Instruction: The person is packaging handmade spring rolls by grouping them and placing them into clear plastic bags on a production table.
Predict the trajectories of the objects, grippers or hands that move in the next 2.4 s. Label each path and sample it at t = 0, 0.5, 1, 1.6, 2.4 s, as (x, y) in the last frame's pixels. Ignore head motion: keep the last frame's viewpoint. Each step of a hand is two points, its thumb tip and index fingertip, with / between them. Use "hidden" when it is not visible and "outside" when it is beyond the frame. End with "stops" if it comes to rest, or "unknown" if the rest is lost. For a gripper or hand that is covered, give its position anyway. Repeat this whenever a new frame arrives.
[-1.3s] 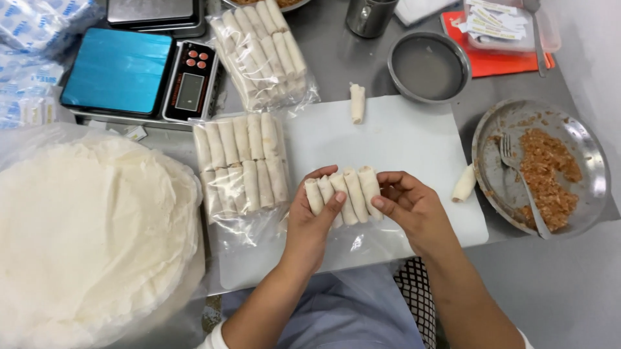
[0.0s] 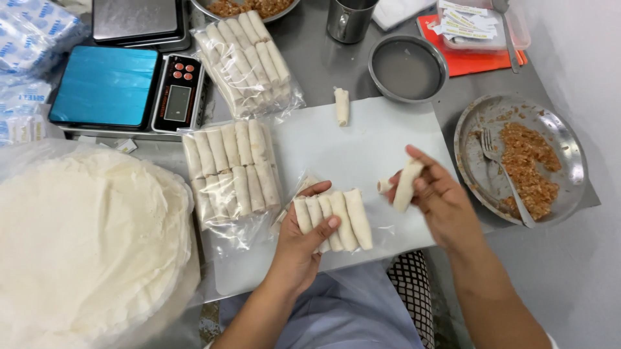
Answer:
bunch of spring rolls: (333, 221) (341, 226) (379, 234) (431, 282) (382, 265)
single spring roll: (407, 185) (382, 218) (405, 222) (434, 249) (404, 255)
partly filled clear plastic bag of spring rolls: (309, 202) (309, 202) (309, 202) (331, 219) (341, 231)
left hand: (337, 217)/(326, 187) (352, 233)/(331, 193) (333, 278)/(310, 222) (371, 275)/(368, 282) (385, 301)/(377, 314)
right hand: (416, 184)/(408, 154) (379, 245)/(387, 203) (381, 270)/(405, 203) (452, 313)/(426, 236) (391, 293)/(400, 245)

